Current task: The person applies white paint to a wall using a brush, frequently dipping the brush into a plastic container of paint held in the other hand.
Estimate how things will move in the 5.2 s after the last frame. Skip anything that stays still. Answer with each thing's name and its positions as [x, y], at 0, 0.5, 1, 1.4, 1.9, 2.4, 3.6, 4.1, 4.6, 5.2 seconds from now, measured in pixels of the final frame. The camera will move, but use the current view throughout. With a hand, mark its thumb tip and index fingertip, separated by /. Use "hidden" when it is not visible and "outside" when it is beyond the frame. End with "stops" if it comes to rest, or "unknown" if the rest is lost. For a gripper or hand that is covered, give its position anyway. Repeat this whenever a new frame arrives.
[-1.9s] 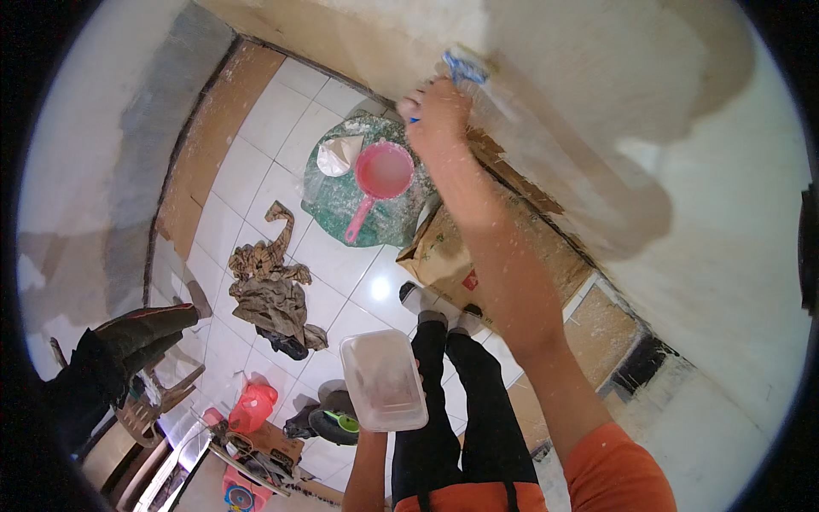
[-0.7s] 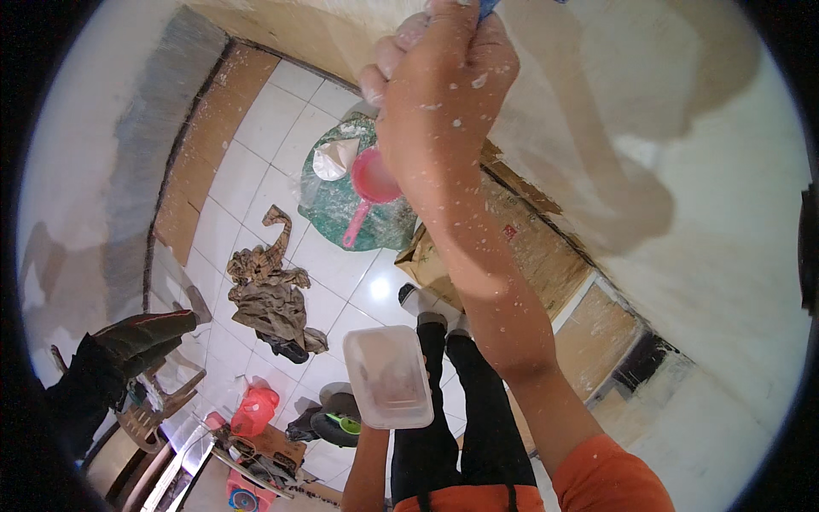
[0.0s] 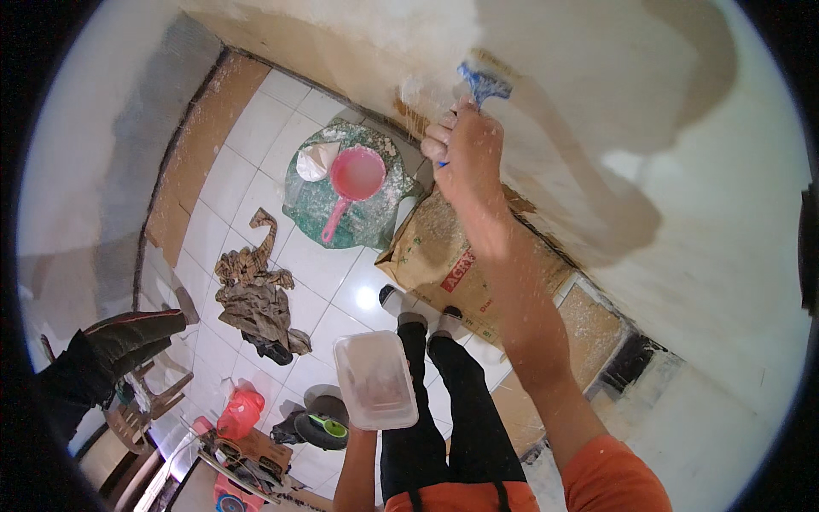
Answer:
blue-handled paintbrush: [484, 84] [498, 143] [603, 175] [531, 190] [659, 221] [543, 212] [554, 137] [513, 137] [741, 179] [549, 230]
translucent plastic paint container: [375, 380] [395, 393] [408, 404] [416, 406] [412, 405] [409, 406] [412, 413] [413, 412] [406, 420] [381, 447]
left hand: [345, 368]/[386, 352] [369, 384]/[407, 368] [382, 396]/[419, 379] [390, 398]/[429, 382] [388, 397]/[427, 379] [382, 399]/[418, 383] [380, 406]/[422, 386] [383, 407]/[421, 386] [374, 414]/[415, 390] [357, 446]/[389, 417]
right hand: [459, 98]/[459, 112] [478, 155]/[471, 168] [574, 191]/[562, 207] [523, 200]/[515, 209] [635, 237]/[614, 253] [533, 214]/[527, 223] [530, 138]/[531, 152] [487, 157]/[480, 160] [705, 209]/[689, 234] [546, 243]/[540, 259]

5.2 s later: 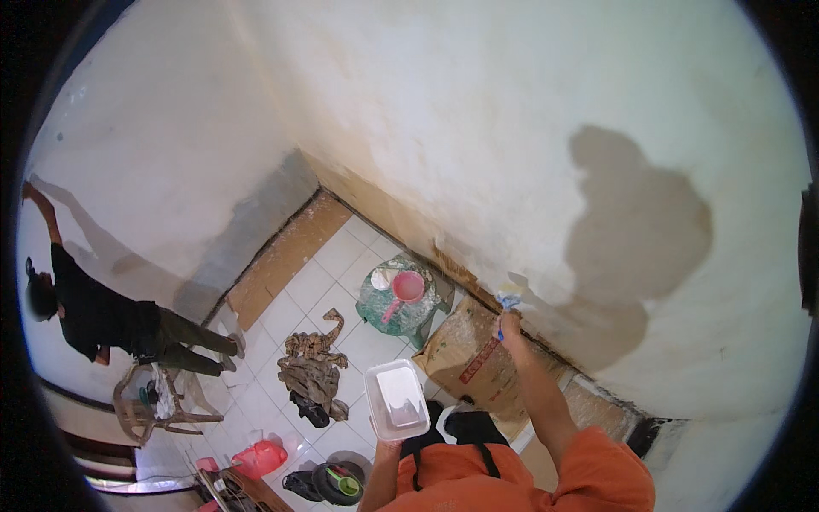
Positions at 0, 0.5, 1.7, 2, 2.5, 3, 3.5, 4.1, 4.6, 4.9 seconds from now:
blue-handled paintbrush: [508, 301] [500, 344] [383, 276] [368, 237] [383, 173] [412, 37] [424, 122] [398, 31] [430, 60] [427, 45]
translucent plastic paint container: [397, 401] [425, 358] [387, 283] [385, 255] [402, 198] [418, 163] [383, 232] [354, 259] [342, 258] [341, 258]
left hand: [383, 393]/[406, 381] [401, 362]/[422, 348] [360, 277]/[388, 270] [363, 247]/[383, 240] [387, 198]/[401, 186] [397, 165]/[417, 153] [358, 233]/[379, 221] [329, 261]/[350, 249] [321, 259]/[341, 249] unknown
right hand: [507, 308]/[504, 317] [523, 371]/[523, 349] [379, 286]/[389, 275] [364, 246]/[373, 236] [379, 180]/[393, 177] [408, 47]/[428, 42] [426, 117]/[432, 117] [406, 25]/[407, 20] [432, 63]/[440, 62] [432, 35]/[435, 29]

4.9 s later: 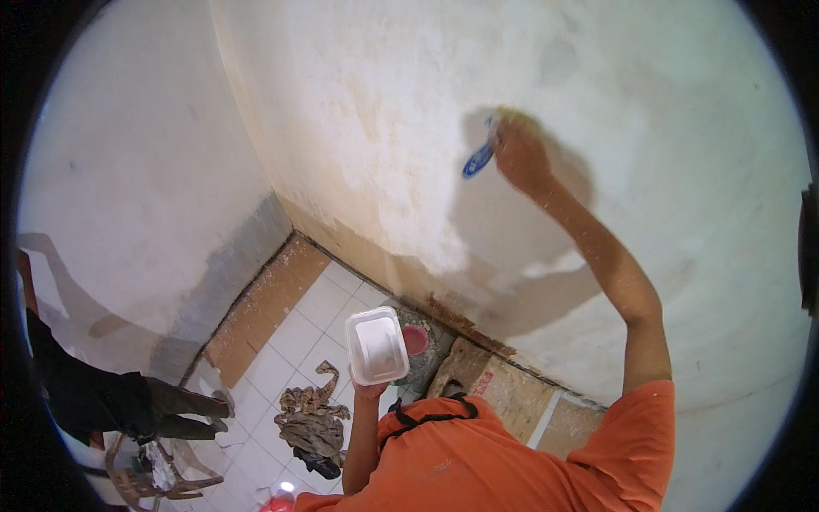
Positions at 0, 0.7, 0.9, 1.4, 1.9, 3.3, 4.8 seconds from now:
blue-handled paintbrush: [488, 146] outside [437, 101] [487, 65] [477, 214] [376, 325] [420, 48]
translucent plastic paint container: [371, 346] [370, 349] [369, 348] [360, 352] [363, 351] [385, 334] [403, 223]
right hand: [495, 136]/[497, 128] outside/[478, 0] [448, 100]/[451, 98] [496, 79]/[501, 78] [485, 212]/[488, 211] [379, 328]/[384, 322] [419, 60]/[443, 64]

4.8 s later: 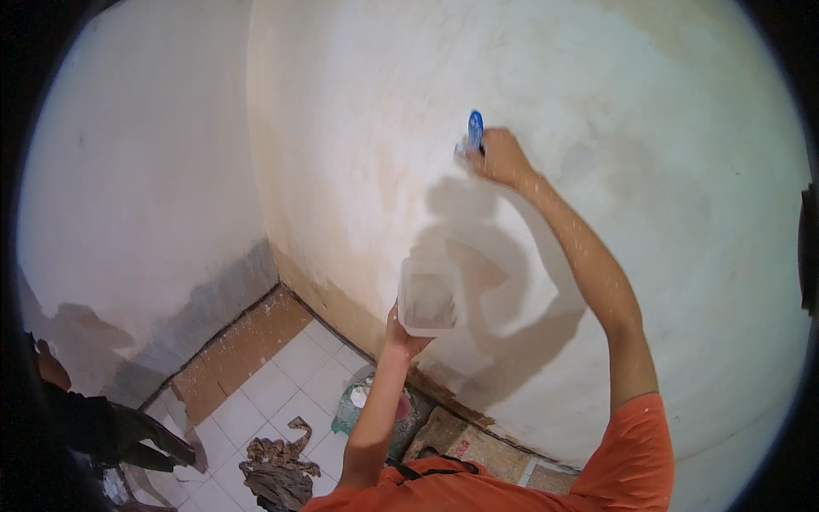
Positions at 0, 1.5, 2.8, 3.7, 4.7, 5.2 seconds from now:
blue-handled paintbrush: [472, 138] [443, 229] outside outside outside outside
translucent plastic paint container: [429, 297] [392, 374] [375, 389] [370, 396] [371, 391] [374, 397]
left hand: [409, 293]/[434, 282] [368, 377]/[388, 366] [351, 393]/[369, 381] [359, 404]/[370, 387] [364, 394]/[371, 380] [383, 408]/[380, 392]
right hand: [470, 151]/[488, 157] [443, 230]/[451, 228] outside outside [535, 6]/[537, 3] outside

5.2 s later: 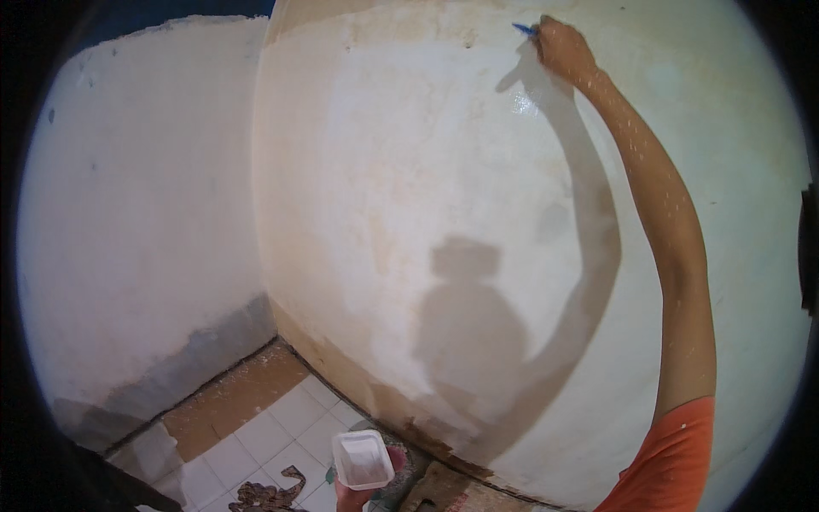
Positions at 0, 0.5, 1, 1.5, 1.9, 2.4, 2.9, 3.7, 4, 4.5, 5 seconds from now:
blue-handled paintbrush: [531, 31] [417, 159] [455, 88] [506, 61] [521, 158] [600, 57] [503, 270] [378, 432] [395, 434] [447, 374] [605, 126]
translucent plastic paint container: [362, 460] [349, 467] [342, 474] [336, 476] [341, 469] [332, 472] [354, 467] [388, 463] [396, 461] [428, 410] [470, 376]
left hand: [371, 470]/[368, 455] [339, 471]/[346, 456] [332, 475]/[341, 461] [320, 475]/[332, 461] [321, 472]/[338, 457] [309, 477]/[326, 462] [325, 472]/[351, 456] [364, 457]/[390, 448] [371, 457]/[396, 448] [405, 406]/[430, 397] [445, 374]/[471, 361]
right hand: [536, 41]/[543, 37] [433, 171]/[434, 165] [473, 89]/[472, 86] [500, 75]/[518, 72] [533, 164]/[532, 156] [597, 72]/[608, 70] [492, 277]/[499, 277] [377, 440]/[387, 437] [396, 441]/[398, 438] [448, 381]/[446, 376] [604, 127]/[607, 124]

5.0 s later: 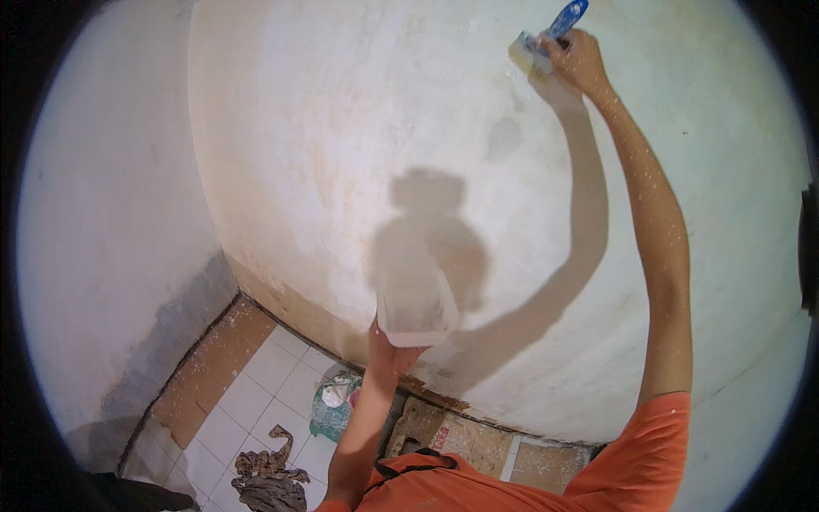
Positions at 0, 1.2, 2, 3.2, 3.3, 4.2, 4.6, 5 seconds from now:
blue-handled paintbrush: [545, 38] [503, 43] [592, 16] [524, 94] [548, 43] outside outside hidden
translucent plastic paint container: [415, 301] [385, 386] [363, 391] [358, 393] [354, 394] [351, 399] [354, 389] [351, 391]
left hand: [387, 301]/[414, 285] [364, 387]/[381, 373] [345, 396]/[362, 382] [331, 394]/[352, 380] [329, 398]/[349, 384] [328, 404]/[345, 386] [338, 403]/[350, 383] [331, 397]/[349, 380]
right hand: [543, 39]/[547, 37] [511, 50]/[512, 44] [589, 22]/[596, 14] [516, 103]/[533, 102] [537, 48]/[557, 56] outside outside outside

